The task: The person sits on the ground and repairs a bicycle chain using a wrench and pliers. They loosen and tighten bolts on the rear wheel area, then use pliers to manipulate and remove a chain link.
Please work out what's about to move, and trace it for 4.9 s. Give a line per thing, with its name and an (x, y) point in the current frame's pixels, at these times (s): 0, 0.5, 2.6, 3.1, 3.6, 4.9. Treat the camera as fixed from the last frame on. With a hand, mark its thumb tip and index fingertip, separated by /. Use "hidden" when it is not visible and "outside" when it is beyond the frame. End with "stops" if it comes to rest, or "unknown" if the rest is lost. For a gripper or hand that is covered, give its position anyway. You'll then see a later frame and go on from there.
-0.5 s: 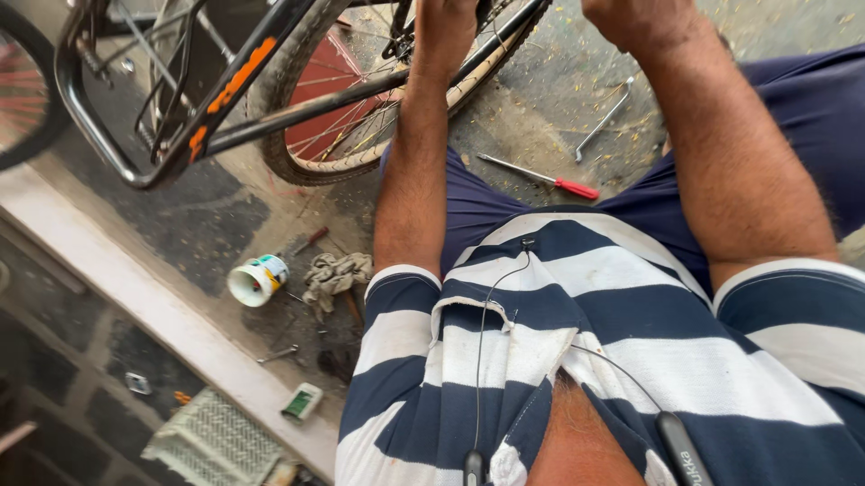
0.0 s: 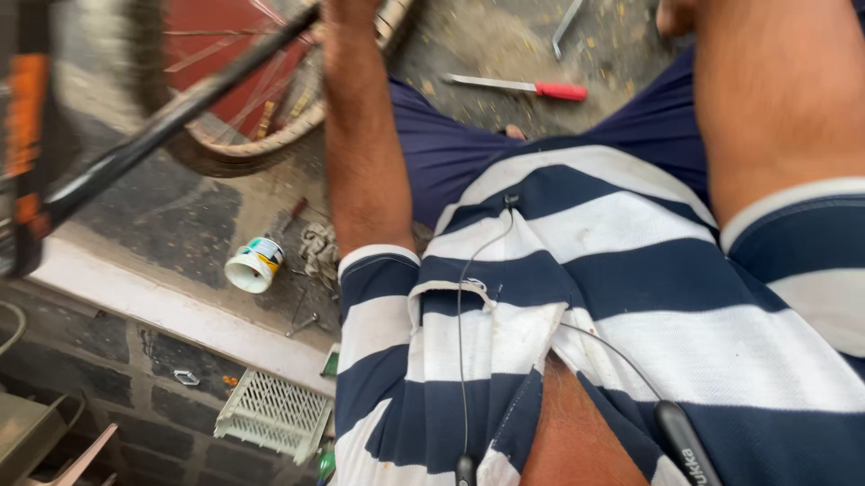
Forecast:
silver offset ring wrench: (566, 24) outside hidden hidden hidden (195, 236)
right hand: (566, 35)/(587, 35) outside unknown

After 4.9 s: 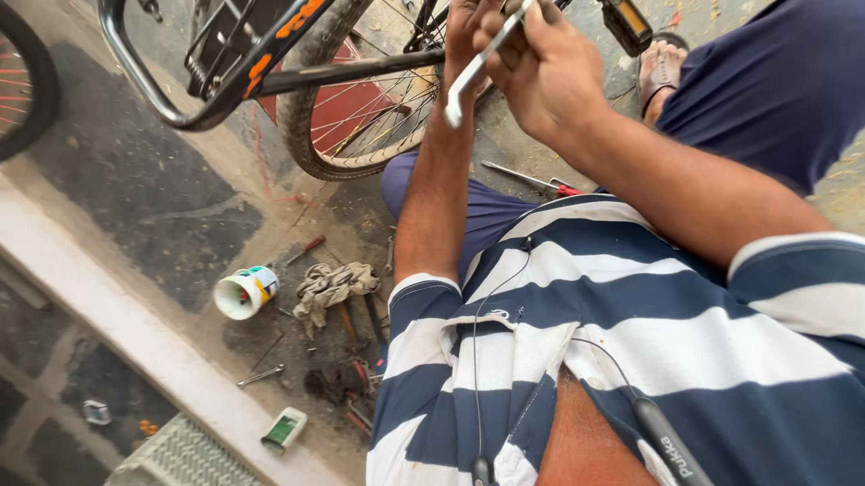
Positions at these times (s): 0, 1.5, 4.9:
silver offset ring wrench: (487, 54) (477, 46) outside
black and orange bicycle: (338, 68) (338, 68) (362, 43)
right hand: (540, 11)/(520, 11) outside outside

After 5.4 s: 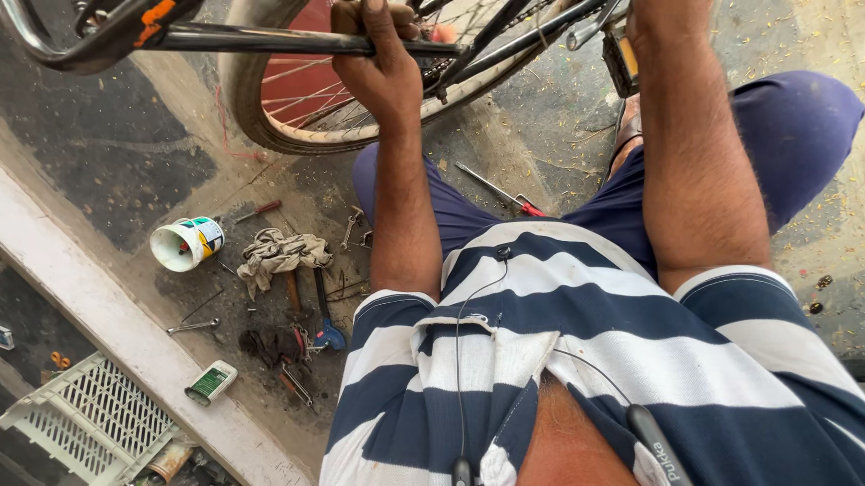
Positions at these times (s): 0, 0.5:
silver offset ring wrench: (597, 43) (603, 67)
black and orange bicycle: (365, 47) (378, 58)
left hand: (374, 3)/(391, 17) (404, 37)/(412, 50)

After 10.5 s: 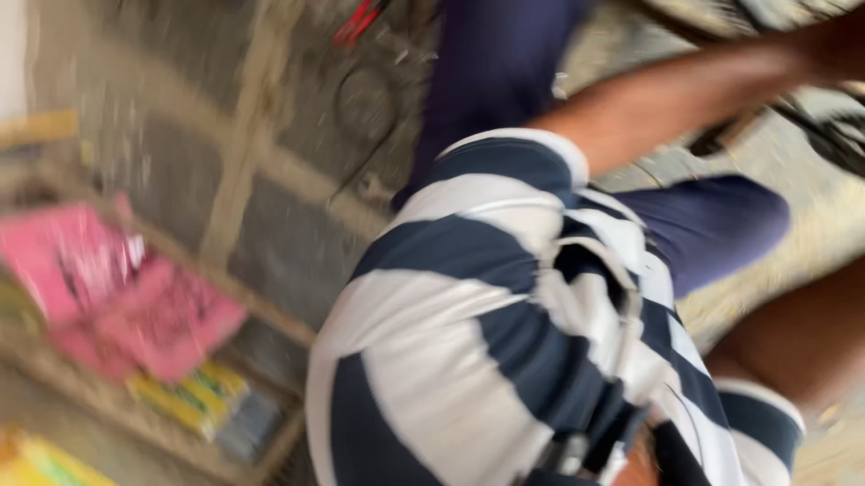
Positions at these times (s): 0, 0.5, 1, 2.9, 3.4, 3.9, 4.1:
red cutting pliers with black grips: (359, 20) hidden hidden (675, 111) (655, 67) (773, 155) (795, 144)

